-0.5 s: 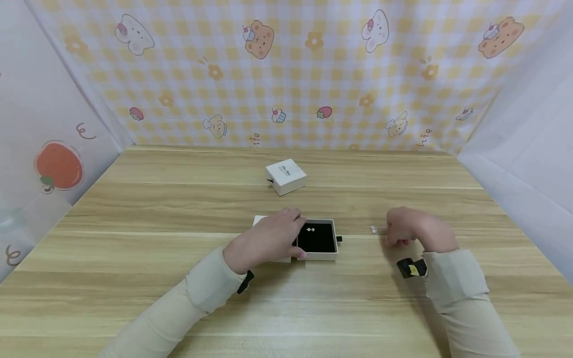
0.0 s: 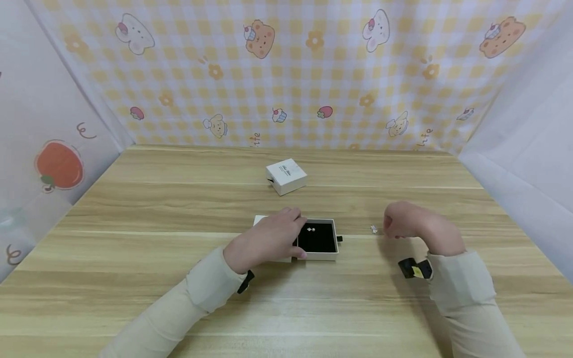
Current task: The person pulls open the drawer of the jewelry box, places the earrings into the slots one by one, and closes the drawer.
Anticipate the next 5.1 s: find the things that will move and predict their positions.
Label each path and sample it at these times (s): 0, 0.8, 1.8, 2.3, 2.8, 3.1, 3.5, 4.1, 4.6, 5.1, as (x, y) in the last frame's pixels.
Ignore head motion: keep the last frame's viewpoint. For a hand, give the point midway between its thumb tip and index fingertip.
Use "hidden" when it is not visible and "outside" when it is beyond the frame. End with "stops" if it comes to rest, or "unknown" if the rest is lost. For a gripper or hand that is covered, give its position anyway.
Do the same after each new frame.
right hand: (387, 236) (347, 232) (321, 246) (319, 246) (313, 245) (312, 248) (314, 248) (315, 247) (317, 246) (315, 239)

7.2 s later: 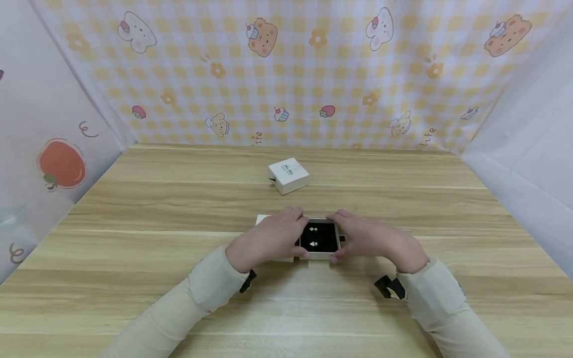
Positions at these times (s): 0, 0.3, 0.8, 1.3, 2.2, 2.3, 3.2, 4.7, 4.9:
left hand: (305, 241) (306, 240) (306, 236) (296, 235) (281, 237) (281, 237) (285, 237) stops

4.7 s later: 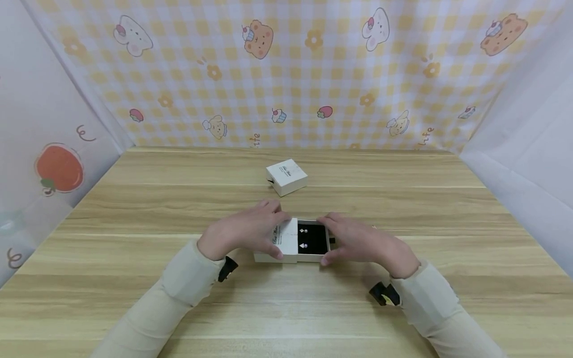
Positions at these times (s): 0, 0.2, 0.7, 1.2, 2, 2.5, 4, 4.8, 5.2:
right hand: (316, 241) (314, 241) (311, 241) (308, 239) (301, 238) (299, 238) (314, 241) (309, 240) (306, 239)

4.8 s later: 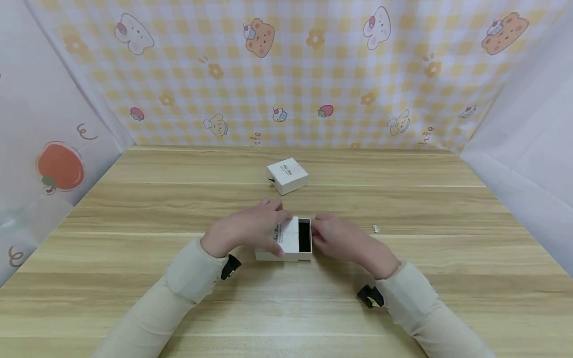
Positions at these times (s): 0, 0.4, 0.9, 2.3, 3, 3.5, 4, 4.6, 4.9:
white jewelry box with script logo: (278, 238) (278, 237) (278, 237) (278, 238) (278, 238) (281, 237) (288, 234) (294, 225) (298, 222)
left hand: (284, 238) (285, 238) (285, 238) (284, 239) (285, 240) (288, 237) (285, 232) (282, 222) (282, 220)
right hand: (310, 238) (307, 237) (301, 238) (298, 234) (292, 229) (296, 232) (304, 236) (312, 234) (317, 233)

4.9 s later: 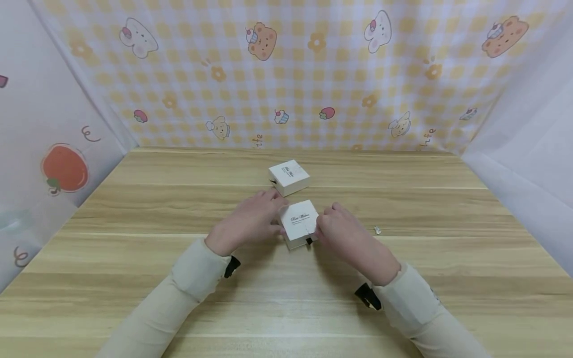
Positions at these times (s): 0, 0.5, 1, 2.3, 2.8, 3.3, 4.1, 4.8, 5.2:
white jewelry box with script logo: (300, 223) (301, 222) (302, 222) (317, 214) (323, 210) (331, 205) (339, 197) stops
left hand: (283, 221) (284, 236) (286, 237) (301, 220) (309, 214) (317, 209) (325, 200) (328, 197) (323, 186)
right hand: (318, 234) (321, 234) (323, 234) (330, 229) (337, 223) (345, 217) (352, 209) (353, 206) (350, 196)

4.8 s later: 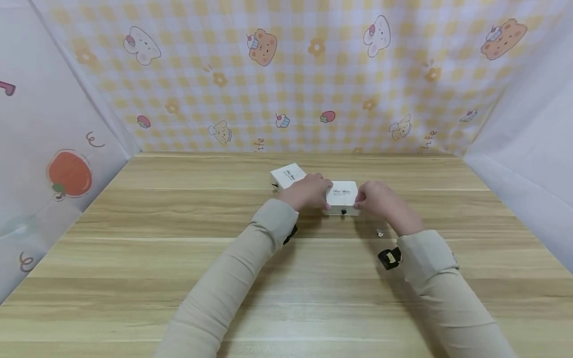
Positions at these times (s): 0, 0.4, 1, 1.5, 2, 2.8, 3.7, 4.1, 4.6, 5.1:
white jewelry box with script logo: (290, 179) (290, 179) (292, 181) (290, 181) (290, 182) (289, 187) (289, 199) (291, 207) (293, 216) (294, 220)
left hand: (329, 200) (325, 189) (281, 171) (280, 175) (278, 177) (273, 193) (264, 206) (266, 213) (263, 225) (262, 229)
right hand: (355, 208) (351, 199) (306, 184) (291, 188) (293, 190) (294, 196) (300, 207) (301, 213) (303, 220) (306, 225)

